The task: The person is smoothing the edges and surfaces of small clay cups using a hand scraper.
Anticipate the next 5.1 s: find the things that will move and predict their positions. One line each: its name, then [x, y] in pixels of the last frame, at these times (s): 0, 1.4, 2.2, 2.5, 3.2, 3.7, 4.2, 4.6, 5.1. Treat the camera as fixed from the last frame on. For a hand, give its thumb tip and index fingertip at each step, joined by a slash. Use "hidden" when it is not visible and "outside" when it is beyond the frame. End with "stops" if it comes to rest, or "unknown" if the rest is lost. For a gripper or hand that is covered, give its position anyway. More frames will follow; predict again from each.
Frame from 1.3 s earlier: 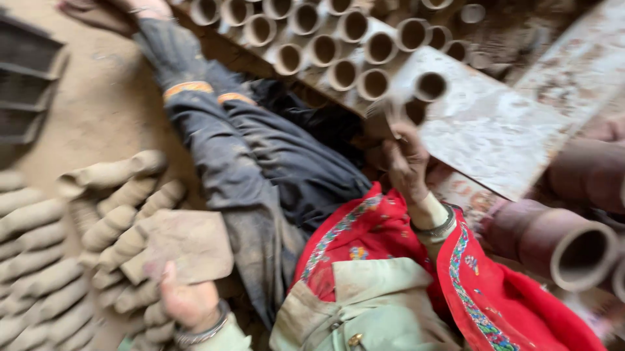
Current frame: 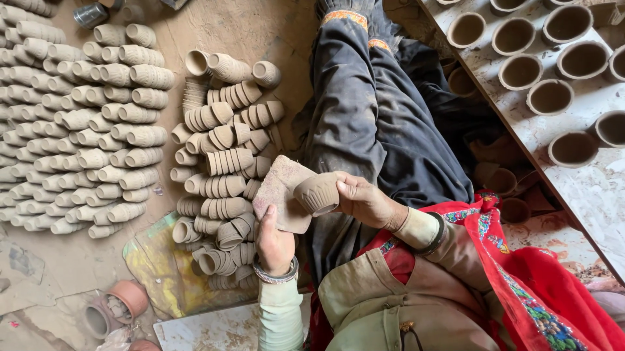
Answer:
small clay cup: [317, 193] [339, 193] hidden hidden hidden hidden hidden hidden hidden
flat tan scraper sheet: [284, 195] [288, 206] [307, 192] hidden hidden hidden [359, 176] [368, 195] [384, 226]
left hand: [267, 210]/[275, 189] [294, 236]/[282, 229] [339, 214]/[346, 183] [326, 192]/[321, 166] [312, 192]/[315, 169] [342, 187]/[326, 157] [346, 145]/[354, 122] [386, 208]/[384, 168] [370, 170]/[380, 130]
right hand: [341, 180]/[315, 181] [355, 174]/[330, 185] [313, 165]/[306, 175] [314, 190]/[308, 180] [298, 194]/[290, 185] [336, 176]/[319, 181] [362, 190]/[362, 176] [372, 194]/[373, 174] [393, 184]/[391, 173]

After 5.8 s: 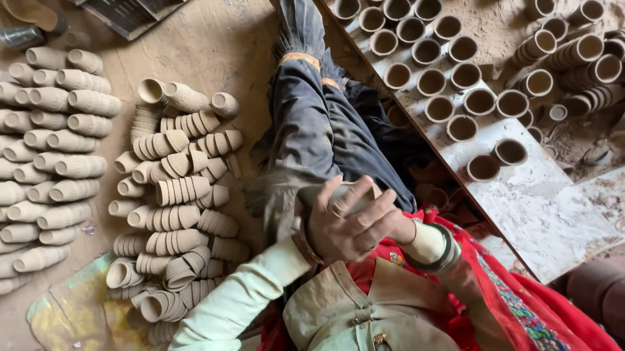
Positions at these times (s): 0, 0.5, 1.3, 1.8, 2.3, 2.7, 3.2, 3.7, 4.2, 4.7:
small clay cup: hidden hidden [333, 197] hidden hidden hidden hidden [341, 222] [362, 218] hidden
flat tan scraper sheet: [337, 198] [310, 183] [282, 167] [338, 226] hidden hidden hidden hidden hidden hidden
left hand: [378, 210]/[387, 177] [339, 168]/[345, 140] [268, 156]/[291, 147] [385, 277]/[413, 261] [347, 195]/[341, 154] [367, 225]/[375, 186] [371, 237]/[380, 210] [338, 154]/[347, 131] [362, 254]/[368, 194] [340, 180]/[345, 159]
right hand: [340, 188]/[335, 184] [344, 186]/[332, 177] [346, 222]/[330, 170] [325, 228]/[320, 189] [344, 210]/[347, 196] [338, 238]/[319, 202] [353, 241]/[349, 218] [352, 238]/[343, 207] [350, 231]/[348, 196] [347, 208]/[349, 194]

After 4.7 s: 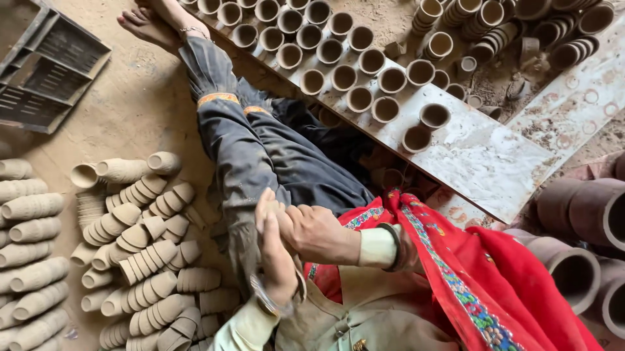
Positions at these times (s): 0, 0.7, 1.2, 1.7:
flat tan scraper sheet: hidden [290, 256] [275, 268] [256, 264]
left hand: [266, 215]/[269, 191] [276, 196]/[281, 173] [254, 210]/[273, 188] [299, 260]/[278, 226]
right hand: [292, 235]/[288, 222] [304, 248]/[294, 231] [290, 245]/[264, 220] [291, 255]/[270, 247]

